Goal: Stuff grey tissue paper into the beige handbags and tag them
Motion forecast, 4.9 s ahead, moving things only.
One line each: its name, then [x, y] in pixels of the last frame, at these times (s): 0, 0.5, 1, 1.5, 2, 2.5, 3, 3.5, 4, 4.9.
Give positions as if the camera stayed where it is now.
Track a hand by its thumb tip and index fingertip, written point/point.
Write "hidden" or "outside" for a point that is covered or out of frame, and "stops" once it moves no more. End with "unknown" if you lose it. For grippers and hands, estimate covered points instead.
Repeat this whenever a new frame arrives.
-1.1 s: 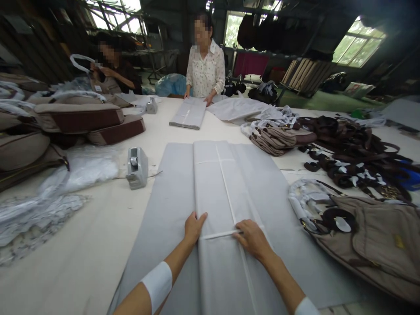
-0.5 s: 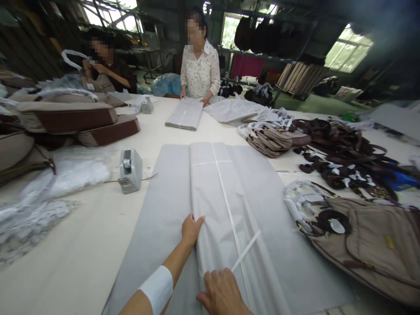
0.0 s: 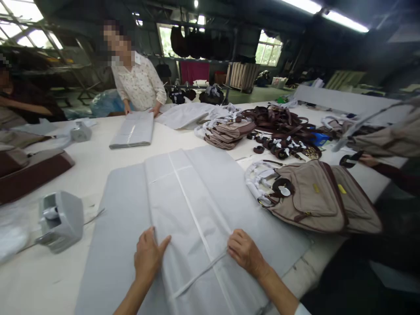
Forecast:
folded stack of grey tissue paper: [196, 232] [196, 232] [196, 232] [195, 220] [194, 224] [180, 226] [172, 226] [176, 235] [177, 241] [180, 236]
short white binding strip: [207, 270] [227, 245] [213, 256] [213, 256] [213, 256] [200, 236] [190, 253] [188, 307] outside outside
left hand: [169, 232]/[160, 227] [230, 257]/[225, 253] outside outside outside [226, 238]/[207, 245] [212, 267]/[197, 272] outside/[216, 306] outside outside
right hand: [230, 244]/[230, 248] [262, 295]/[258, 270] [262, 283]/[259, 277] [267, 284]/[265, 278] [267, 296]/[266, 281] unknown

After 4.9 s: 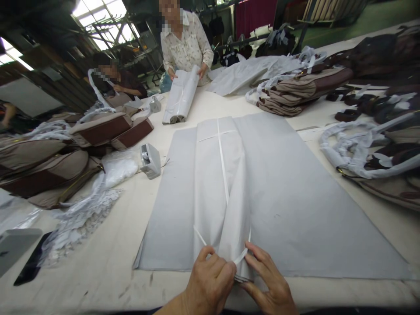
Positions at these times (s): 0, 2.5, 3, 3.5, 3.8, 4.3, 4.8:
folded stack of grey tissue paper: [222, 191] hidden [185, 206] [188, 198] [190, 193] [211, 189] [212, 195]
short white binding strip: [233, 260] hidden [169, 243] [184, 223] hidden hidden hidden
long white binding strip: [224, 179] [224, 179] [224, 179] [224, 179] [224, 179] [211, 193] [211, 195]

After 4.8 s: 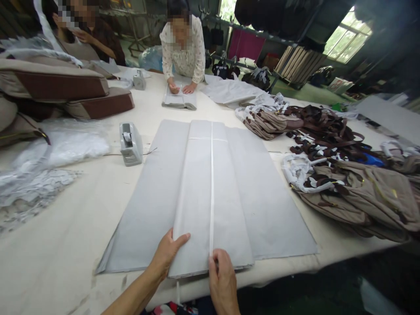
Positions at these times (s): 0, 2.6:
folded stack of grey tissue paper: [211, 192] [200, 164]
long white binding strip: [212, 192] [159, 155]
left hand: [191, 232]/[187, 228] [174, 145]/[172, 136]

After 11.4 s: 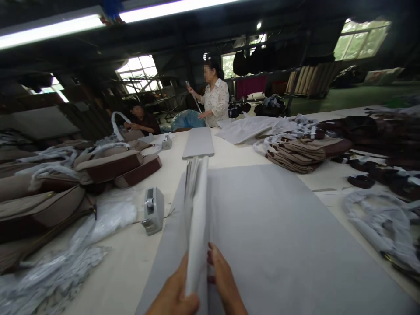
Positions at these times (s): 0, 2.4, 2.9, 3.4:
folded stack of grey tissue paper: [197, 232] [196, 243] [197, 240] [218, 242]
left hand: [197, 294]/[200, 243] [176, 265]/[173, 265] [151, 258]/[151, 258] [166, 261]/[167, 262]

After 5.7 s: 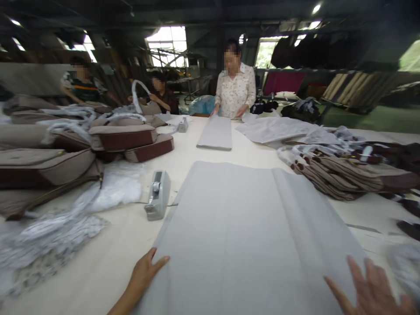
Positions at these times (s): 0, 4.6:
folded stack of grey tissue paper: [240, 241] [168, 249]
left hand: [169, 255]/[164, 255] outside

